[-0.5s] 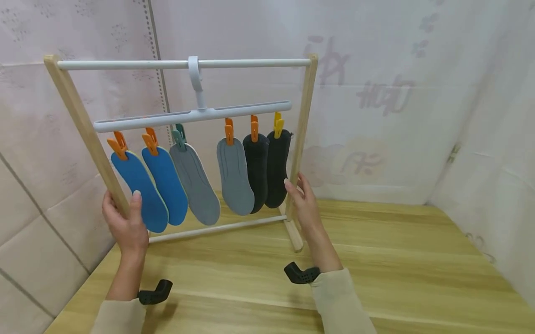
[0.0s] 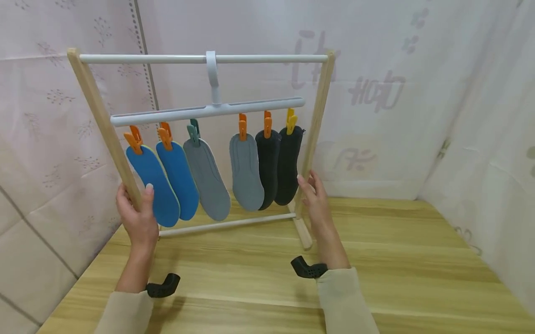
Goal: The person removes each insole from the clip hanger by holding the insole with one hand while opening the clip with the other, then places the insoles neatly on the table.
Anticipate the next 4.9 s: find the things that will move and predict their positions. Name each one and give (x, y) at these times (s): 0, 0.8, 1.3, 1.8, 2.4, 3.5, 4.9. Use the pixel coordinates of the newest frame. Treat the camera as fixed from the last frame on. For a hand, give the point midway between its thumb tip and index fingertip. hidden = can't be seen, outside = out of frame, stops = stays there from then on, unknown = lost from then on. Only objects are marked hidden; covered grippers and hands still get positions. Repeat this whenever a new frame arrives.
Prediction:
blue insole: (155, 185) (152, 186) (149, 185) (150, 189) (144, 181) (139, 182) (139, 182)
blue insole: (181, 179) (179, 181) (177, 180) (180, 181) (171, 176) (166, 175) (166, 175)
gray insole: (208, 180) (207, 180) (206, 180) (208, 181) (198, 178) stops
left hand: (148, 181) (148, 177) (145, 180) (139, 175) (141, 176) (135, 169) (139, 124)
right hand: (315, 173) (311, 178) (313, 181) (308, 181) (310, 182) (301, 177) (193, 200)

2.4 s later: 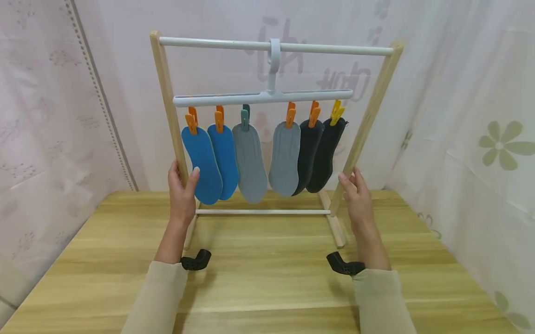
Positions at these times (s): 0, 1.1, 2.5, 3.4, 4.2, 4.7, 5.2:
blue insole: (203, 165) (200, 166) (200, 166) (198, 170) (201, 175) stops
left hand: (198, 161) (195, 154) (201, 112) (206, 116) (208, 114) (210, 114) (211, 111)
right hand: (358, 168) (352, 163) (248, 184) (220, 190) (224, 196) stops

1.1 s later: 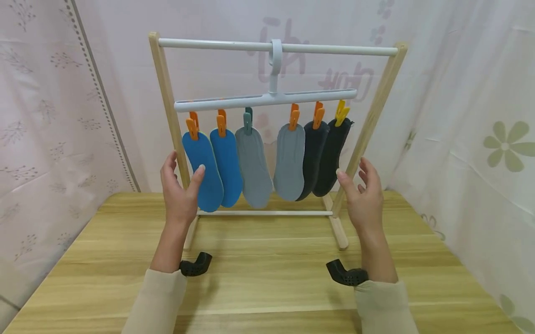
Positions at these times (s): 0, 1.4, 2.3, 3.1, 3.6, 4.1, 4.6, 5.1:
blue insole: (204, 171) (204, 171) (202, 176) (204, 181) (206, 181) (207, 185) (206, 189) (204, 198)
left hand: (198, 160) (203, 116) (208, 120) (210, 118) (212, 118) (213, 115) stops
right hand: (359, 164) (253, 189) (225, 196) (229, 202) (230, 200) (231, 201) (231, 205) (229, 216)

